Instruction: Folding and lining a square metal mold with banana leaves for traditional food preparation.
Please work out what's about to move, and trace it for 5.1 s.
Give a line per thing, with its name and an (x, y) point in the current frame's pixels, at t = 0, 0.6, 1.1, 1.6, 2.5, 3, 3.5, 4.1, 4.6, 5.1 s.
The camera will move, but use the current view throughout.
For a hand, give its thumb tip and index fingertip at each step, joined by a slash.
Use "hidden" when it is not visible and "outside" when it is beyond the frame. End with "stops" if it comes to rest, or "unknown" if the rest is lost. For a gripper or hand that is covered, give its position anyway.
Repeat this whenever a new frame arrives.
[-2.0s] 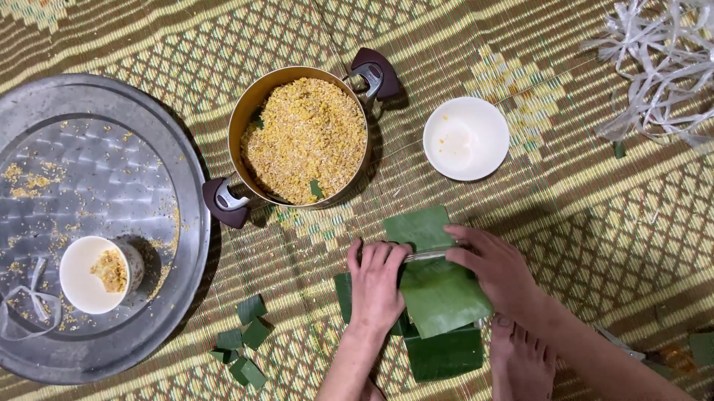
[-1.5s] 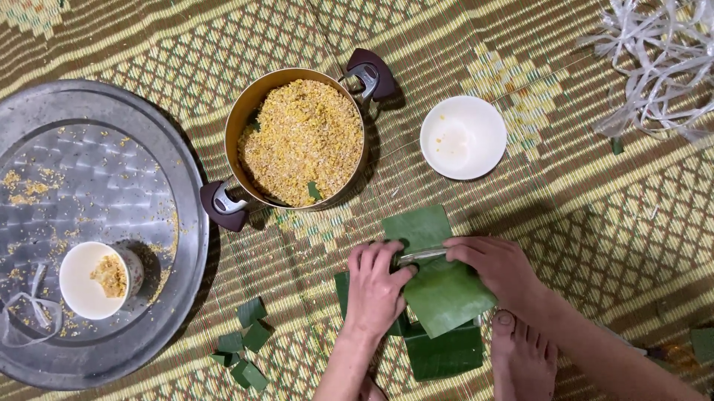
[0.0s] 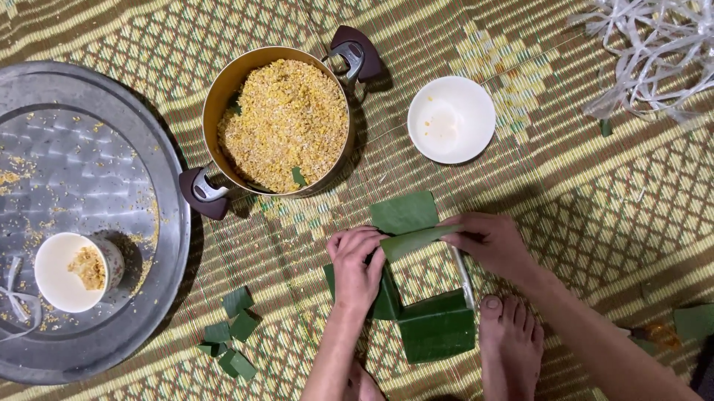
banana leaf piece: (418, 239) (409, 220) (411, 224) (420, 282) (429, 290) (425, 297) (435, 289) (431, 283) (425, 231) (424, 230)
square metal mold: (428, 276) (427, 279) (432, 279) (426, 283) (433, 290) (425, 297) stops
left hand: (388, 245)/(389, 245) (390, 241)/(383, 255) (388, 243)/(382, 256) (386, 261)/(390, 249) (375, 264)/(397, 254) (382, 261)/(407, 259) (383, 279)/(404, 258) (388, 268)/(405, 253) (397, 246)/(386, 270) (399, 249)/(392, 269)
right hand: (446, 236)/(441, 232) (439, 236)/(444, 234) (439, 239)/(447, 239) (445, 246)/(432, 236) (464, 244)/(440, 246) (479, 260)/(452, 263) (475, 249)/(463, 260) (447, 258)/(445, 254) (446, 242)/(458, 262) (438, 266)/(436, 253)

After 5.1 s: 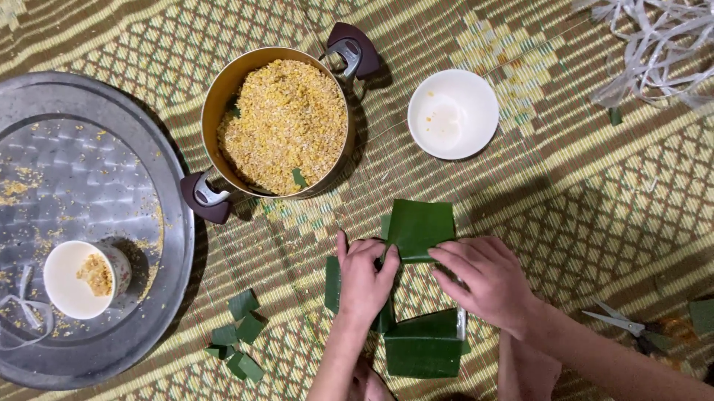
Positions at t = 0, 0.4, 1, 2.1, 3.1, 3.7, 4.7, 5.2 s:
banana leaf piece: (422, 231) (419, 232) (411, 239) (406, 243) (391, 223) stops
square metal mold: (426, 295) (424, 296) (438, 295) (429, 298) (411, 274) stops
folded banana leaf piece: (424, 348) (424, 348) (424, 348) (424, 348) (424, 348) (424, 348) (402, 345) (409, 341)
left hand: (396, 250)/(390, 269) (401, 263)/(410, 242) (394, 268)/(400, 257) (396, 268)/(393, 263) (365, 266)/(389, 236) (369, 249)/(384, 238) (366, 254)/(379, 236) (365, 254)/(380, 236)
right hand: (436, 267)/(434, 254) (440, 261)/(432, 256) (447, 270)/(428, 255) (443, 275)/(433, 254) (428, 244)/(424, 234) (422, 287)/(418, 284) (434, 326)/(421, 306) (442, 318)/(420, 305)

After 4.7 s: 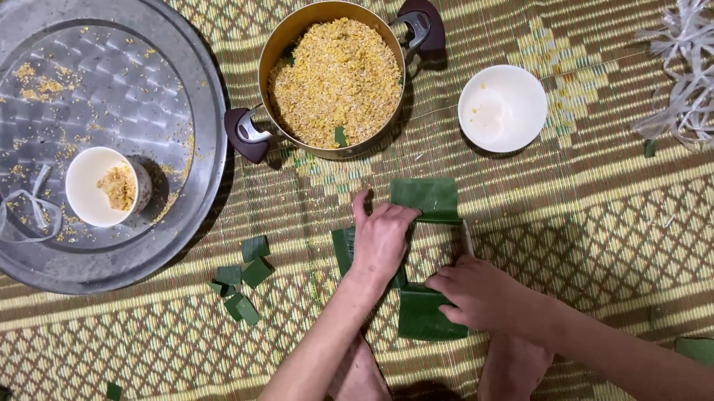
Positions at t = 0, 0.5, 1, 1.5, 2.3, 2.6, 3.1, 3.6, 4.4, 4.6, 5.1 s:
banana leaf piece: (426, 202) (426, 201) (430, 206) (435, 210) (434, 208) (435, 209) (442, 207) stops
square metal mold: (433, 256) (434, 256) (435, 262) (439, 266) (448, 264) (448, 267) (453, 270) (449, 267) (447, 270) (451, 270) (448, 265)
folded banana leaf piece: (431, 314) (433, 314) (428, 316) (428, 318) (446, 324) stops
left hand: (396, 228)/(413, 213) (395, 228)/(414, 213) (411, 223)/(421, 219) (416, 229)/(418, 225) (417, 228)/(425, 228) (426, 228)/(427, 231) (433, 233)/(433, 234) (420, 229)/(425, 231) (415, 234)/(421, 233) (421, 232)/(427, 228) (426, 229)/(427, 230)
right hand: (447, 309)/(438, 288) (455, 304)/(436, 287) (439, 311)/(412, 286) (452, 310)/(432, 296) (463, 233)/(456, 230) (461, 237)/(454, 230) (460, 238)/(455, 234) (461, 233)/(449, 225) (457, 236)/(453, 232) (460, 233)/(457, 233) (461, 228)/(457, 234)

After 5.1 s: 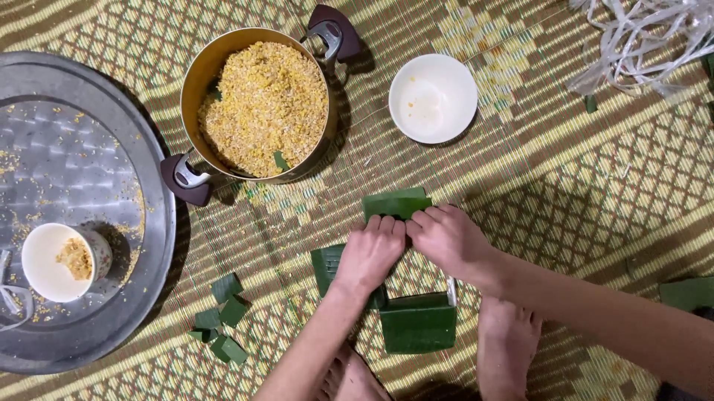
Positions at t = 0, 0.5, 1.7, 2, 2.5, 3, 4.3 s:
left hand: (390, 234)/(391, 235) (387, 235)/(391, 234) (381, 237)/(390, 237) (387, 239)/(395, 232) (394, 235)/(395, 232) (441, 287)/(424, 275) (382, 269)/(356, 247)
right hand: (420, 227)/(418, 234) (422, 228)/(421, 231) (434, 235)/(422, 236) (432, 238)/(421, 235) (433, 224)/(425, 231) (433, 229)/(412, 227) (426, 229)/(415, 226)

